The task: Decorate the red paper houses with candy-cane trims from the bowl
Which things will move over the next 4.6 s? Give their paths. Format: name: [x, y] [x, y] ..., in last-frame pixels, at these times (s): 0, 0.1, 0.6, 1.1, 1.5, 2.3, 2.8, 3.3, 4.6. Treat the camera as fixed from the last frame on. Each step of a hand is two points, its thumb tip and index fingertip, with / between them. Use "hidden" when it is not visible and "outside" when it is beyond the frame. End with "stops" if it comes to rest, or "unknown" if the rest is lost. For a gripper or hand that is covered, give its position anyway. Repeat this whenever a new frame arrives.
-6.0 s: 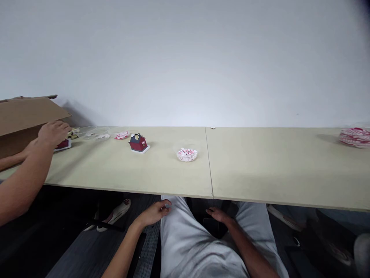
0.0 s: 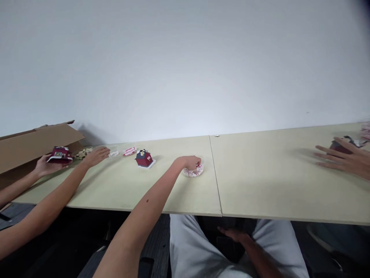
red paper house with dark roof: [341, 145] [341, 145] [341, 145] [341, 145] [323, 150] [247, 177] [242, 183] [241, 183] [244, 179]
small candy-cane trim: hidden hidden hidden [200, 160] [204, 165] [223, 177] [218, 176] [219, 176] [227, 182]
left hand: [195, 173]/[199, 167] [194, 170]/[199, 166] [197, 170]/[201, 167] [200, 159]/[197, 162] [208, 163]/[207, 166] [224, 179]/[227, 177] [221, 178]/[220, 174] [221, 179]/[219, 171] [228, 184]/[228, 181]

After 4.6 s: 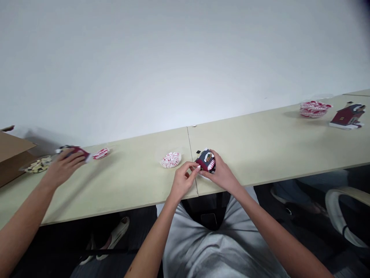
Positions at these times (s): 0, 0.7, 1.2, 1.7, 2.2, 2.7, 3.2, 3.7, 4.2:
left hand: [199, 169]/[199, 167] [198, 171]/[200, 170] [198, 170]/[200, 169] [199, 170]/[200, 167] [199, 170]/[201, 167] [200, 171]/[202, 168] [201, 172]/[204, 169] [201, 171]/[202, 170] [204, 174]/[192, 153]

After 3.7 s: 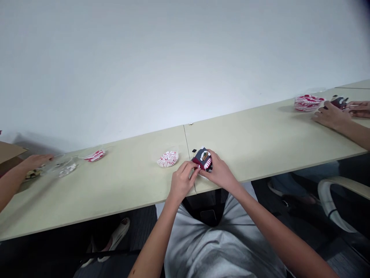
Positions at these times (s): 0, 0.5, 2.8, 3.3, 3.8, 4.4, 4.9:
red paper house with dark roof: [203, 161] [200, 163] [69, 173] stops
red paper house with dark roof: [339, 104] [339, 104] [339, 104] [339, 104] [265, 122] [227, 144] [204, 155]
small candy-cane trim: hidden hidden hidden hidden hidden [170, 150] [191, 159]
left hand: [198, 170]/[198, 168] [201, 172]/[188, 152] [221, 202]/[227, 180] [224, 183]/[231, 163] [167, 159]/[168, 157] [168, 150]/[168, 154] [192, 158]/[192, 159]
right hand: [199, 170]/[204, 151] [199, 175]/[202, 149] [191, 164]/[185, 158] [223, 156]/[200, 154] [258, 118]/[281, 107] [225, 145]/[226, 133] [202, 162]/[206, 142]

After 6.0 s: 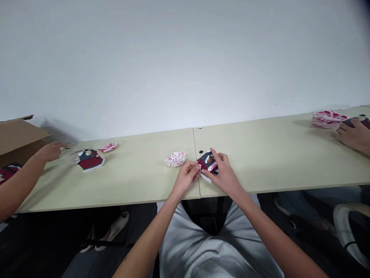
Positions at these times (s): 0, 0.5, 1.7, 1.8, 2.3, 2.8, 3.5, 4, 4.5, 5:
red paper house with dark roof: [208, 164] [208, 164] [209, 165] [208, 164] [209, 165] [208, 165] [209, 165] [206, 170] [205, 173] [188, 181]
small candy-cane trim: [199, 167] [200, 167] [201, 168] [201, 167] [202, 167] [202, 169] [203, 170] [210, 176] [210, 178] [192, 182]
left hand: [201, 165]/[200, 168] [202, 166]/[201, 172] [203, 166]/[202, 173] [203, 165]/[202, 173] [202, 166]/[201, 172] [202, 168]/[201, 170] [204, 170]/[202, 173] [210, 179]/[200, 155] [209, 180]/[205, 158] [192, 184]/[189, 166]
right hand: [205, 170]/[211, 149] [205, 170]/[211, 149] [205, 170]/[211, 150] [205, 170]/[211, 150] [205, 170]/[211, 150] [205, 170]/[213, 150] [208, 170]/[211, 153] [206, 176]/[203, 156] [204, 179]/[201, 159] [217, 167]/[212, 156]

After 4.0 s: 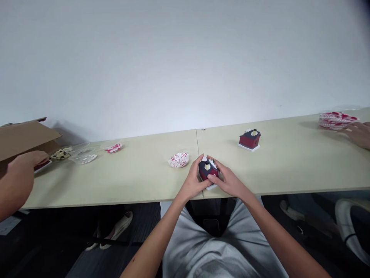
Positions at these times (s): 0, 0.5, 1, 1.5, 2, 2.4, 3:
red paper house with dark roof: [209, 171] [208, 173] [191, 180] [126, 173] [91, 157] [91, 161] [91, 161]
red paper house with dark roof: [250, 139] [250, 139] [250, 139] [250, 139] [240, 143] [234, 149] [230, 158]
small candy-cane trim: [213, 176] [213, 178] [195, 182] [130, 172] [113, 165] [97, 159] [97, 159]
left hand: [213, 180]/[204, 156] [212, 181]/[208, 159] [195, 184]/[192, 166] [131, 170]/[124, 161] [111, 147]/[108, 145] [179, 156]/[182, 155] [197, 152]/[198, 151]
right hand: [209, 177]/[207, 157] [207, 179]/[204, 160] [220, 167]/[215, 157] [251, 140]/[265, 127] [242, 145]/[246, 133] [234, 147]/[240, 138] [231, 157]/[235, 145]

